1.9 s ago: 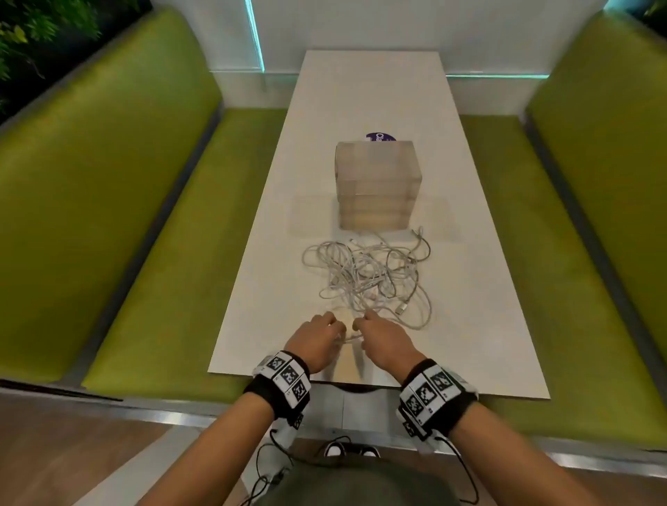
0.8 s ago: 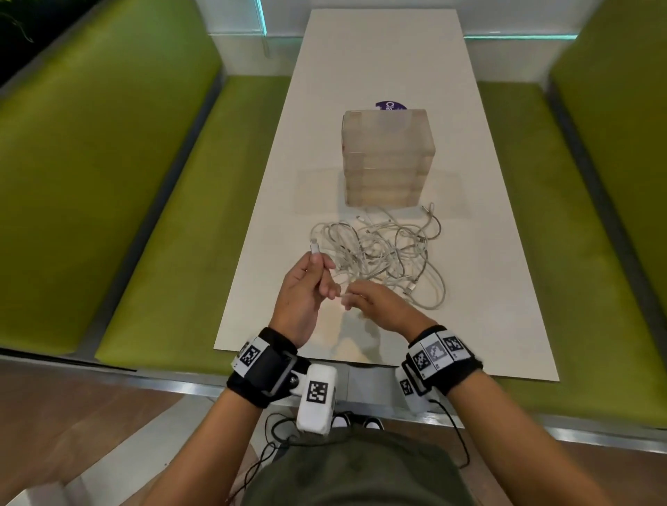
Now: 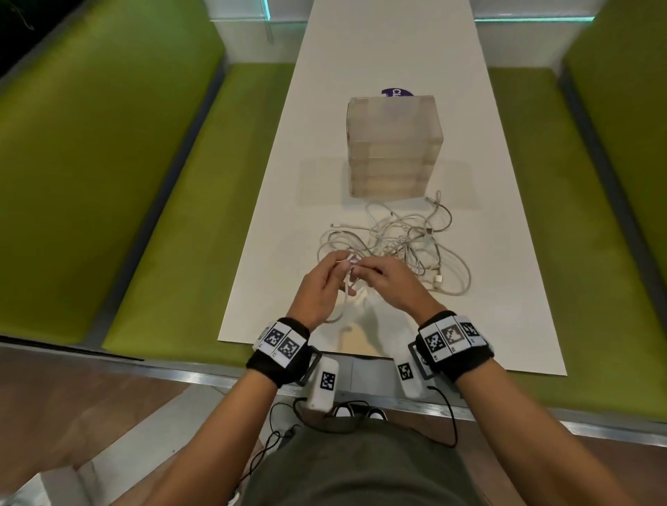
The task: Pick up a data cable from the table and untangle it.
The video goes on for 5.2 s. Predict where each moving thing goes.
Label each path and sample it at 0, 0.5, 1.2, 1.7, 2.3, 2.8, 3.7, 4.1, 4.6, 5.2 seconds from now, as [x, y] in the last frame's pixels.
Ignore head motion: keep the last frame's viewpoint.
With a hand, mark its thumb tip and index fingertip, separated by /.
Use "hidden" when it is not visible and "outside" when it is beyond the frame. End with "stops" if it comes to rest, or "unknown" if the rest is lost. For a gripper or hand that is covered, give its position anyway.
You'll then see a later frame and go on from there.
white data cable: [346, 284] [334, 267] [358, 255] [322, 249] [352, 261] [315, 260] [306, 255] [351, 264] [300, 242] [350, 274]
left hand: [345, 262]/[355, 259] [325, 261]/[332, 252] [360, 238]/[372, 249] [320, 229]/[335, 238] [367, 267]/[357, 279] [306, 214]/[315, 240] [323, 229]/[319, 258] [374, 253]/[371, 261] [321, 236]/[332, 254] [345, 272]/[348, 276]
right hand: [356, 269]/[350, 275] [350, 273]/[352, 281] [354, 274]/[355, 288] [358, 268]/[356, 279] [365, 259]/[367, 275] [368, 265]/[366, 269] [376, 261]/[374, 267] [372, 276]/[355, 273] [379, 265]/[375, 269] [377, 267]/[370, 263]

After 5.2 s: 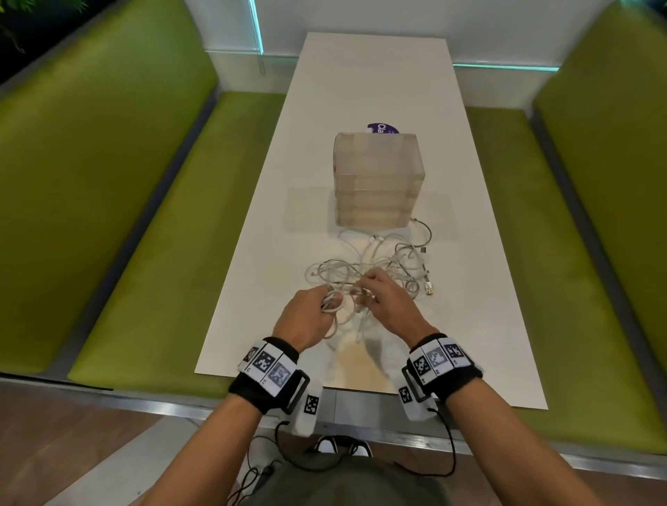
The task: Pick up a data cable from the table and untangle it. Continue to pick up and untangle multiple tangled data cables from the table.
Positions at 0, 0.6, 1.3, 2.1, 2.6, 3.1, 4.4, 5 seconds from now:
tangle of white and grey data cables: [379, 268] [376, 282] [376, 282] [376, 282] [376, 282] [376, 282] [373, 273] [373, 271]
white data cable: [333, 305] [328, 356] [340, 386] [309, 380] [283, 374] [290, 350] [338, 362] [335, 361]
left hand: [329, 303]/[332, 307] [345, 363]/[334, 368] [356, 407]/[355, 356] [311, 298]/[324, 305] [290, 281]/[309, 293] [286, 277]/[301, 291] [361, 291]/[367, 301] [363, 296]/[373, 296]
right hand: [361, 297]/[354, 294] [336, 344]/[325, 332] [344, 368]/[336, 369] [342, 418]/[336, 404] [358, 436]/[339, 416] [374, 347]/[364, 348] [391, 281]/[400, 276] [372, 300]/[380, 293]

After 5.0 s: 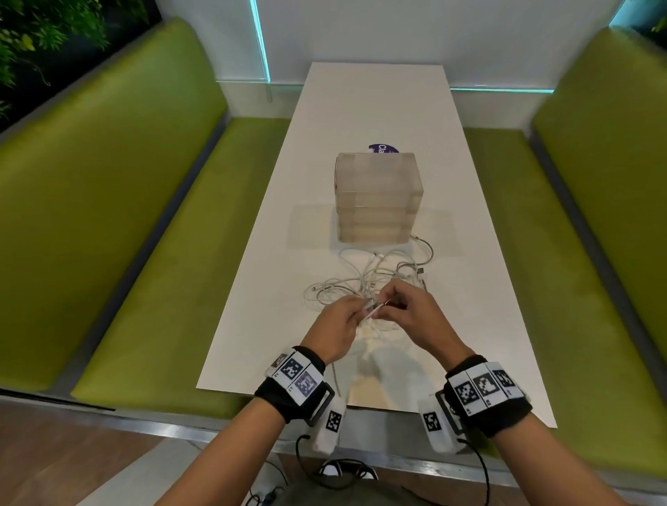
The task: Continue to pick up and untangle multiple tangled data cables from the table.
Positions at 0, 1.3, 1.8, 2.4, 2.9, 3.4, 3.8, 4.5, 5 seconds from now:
tangle of white and grey data cables: [373, 284] [369, 301] [375, 291] [367, 297] [374, 296] [358, 298] [370, 302] stops
white data cable: [336, 376] [298, 333] [332, 355] [324, 349] [323, 344] [292, 355] [295, 384] [298, 380] [307, 378]
left hand: [364, 309]/[373, 309] [286, 249]/[301, 261] [367, 291]/[365, 297] [349, 270]/[341, 282] [346, 255]/[350, 277] [309, 272]/[317, 291] [341, 326]/[336, 319] [313, 301]/[319, 316] [312, 307]/[322, 332]
right hand: [373, 313]/[380, 305] [383, 307]/[382, 324] [368, 298]/[369, 315] [371, 293]/[365, 306] [355, 295]/[357, 306] [372, 292]/[369, 297] [346, 350]/[334, 343] [357, 427]/[344, 425] [361, 436]/[336, 445]

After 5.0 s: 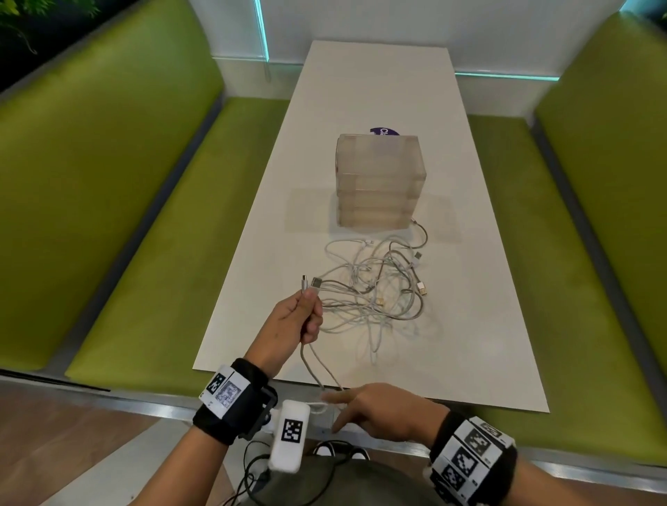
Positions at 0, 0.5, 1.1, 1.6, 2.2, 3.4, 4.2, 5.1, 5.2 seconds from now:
tangle of white and grey data cables: [375, 287] [375, 287] [373, 284] [382, 283] [372, 291] [346, 298] [360, 284] [365, 268] [368, 270]
white data cable: [305, 360] [296, 363] [293, 366] [298, 355] [323, 325] [309, 321] [318, 315] stops
left hand: [311, 290]/[321, 314] [310, 293]/[313, 321] [315, 294]/[317, 325] [316, 290]/[327, 306] [336, 247]/[354, 248] [291, 236]/[308, 248] [338, 241]/[344, 263] [317, 241]/[327, 254] [325, 243]/[333, 258]
right hand: [358, 417]/[332, 426] [424, 299]/[412, 297] [420, 291]/[425, 288] [461, 226]/[463, 223] [357, 253]/[356, 244] [362, 263]/[362, 275] [349, 258]/[356, 266] [338, 264]/[338, 288] [333, 271]/[334, 291]

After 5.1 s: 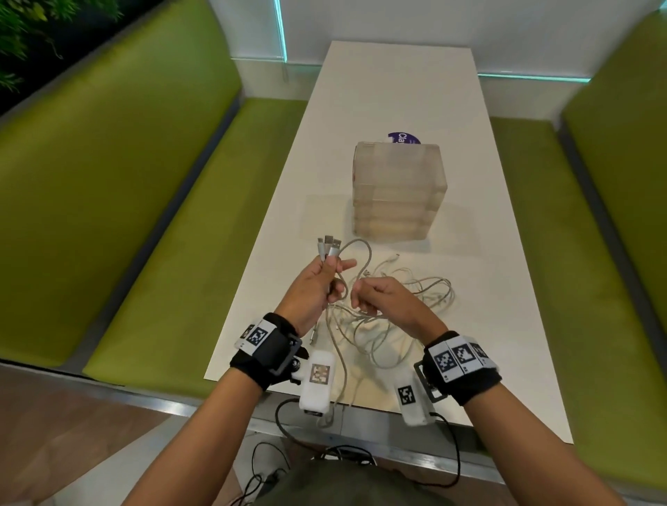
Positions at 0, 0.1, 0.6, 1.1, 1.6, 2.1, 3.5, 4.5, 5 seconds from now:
tangle of white and grey data cables: [388, 311] [390, 312] [400, 302] [385, 300] [383, 299] [379, 295] [379, 294] [373, 299] [375, 304]
white data cable: [330, 332] [333, 331] [324, 322] [326, 334] [323, 342] [302, 337] [309, 342] [285, 333] [302, 336]
left hand: [333, 257]/[342, 271] [340, 258]/[348, 275] [317, 237]/[322, 250] [357, 270]/[358, 282] [366, 265]/[363, 285] [325, 252]/[330, 263] [336, 265]/[339, 276] [320, 264]/[321, 269] [340, 273]/[338, 264]
right hand: [353, 281]/[353, 306] [348, 287]/[349, 309] [370, 294]/[376, 299] [373, 271]/[366, 276] [375, 285]/[378, 290] [397, 278]/[384, 277] [391, 273]/[388, 271] [369, 272]/[369, 275] [373, 274]/[373, 278]

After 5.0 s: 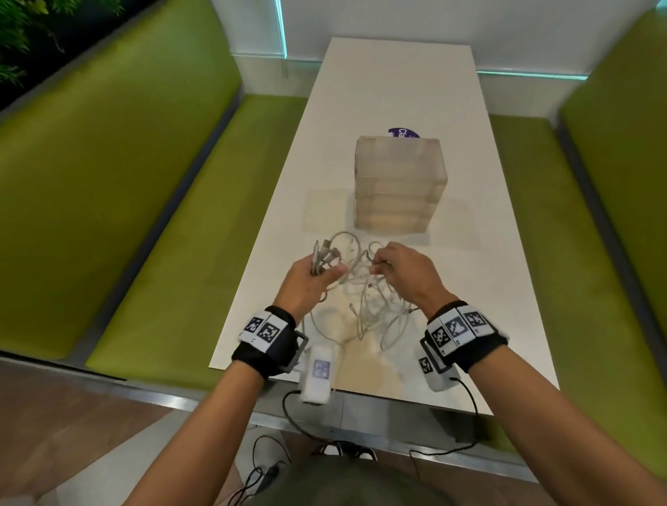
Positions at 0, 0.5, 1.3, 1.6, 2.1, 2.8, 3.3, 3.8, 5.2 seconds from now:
tangle of white and grey data cables: [377, 294] [377, 294] [386, 280] [379, 276] [393, 284] [388, 289] [377, 289] [390, 288] [390, 288]
white data cable: [306, 323] [302, 323] [292, 322] [279, 328] hidden hidden hidden [288, 327] [317, 360]
left hand: [344, 262]/[341, 254] [377, 282]/[361, 289] [345, 277]/[338, 282] [326, 271]/[321, 279] [380, 263]/[373, 277] [367, 272]/[364, 278] [336, 272]/[329, 279] [338, 277]/[321, 285] [353, 309]/[362, 302]
right hand: [375, 264]/[375, 269] [371, 273]/[374, 269] [387, 260]/[392, 256] [391, 254]/[396, 252] [376, 262]/[381, 269] [372, 270]/[373, 263] [364, 275]/[358, 268] [361, 274]/[352, 260] [366, 304]/[365, 305]

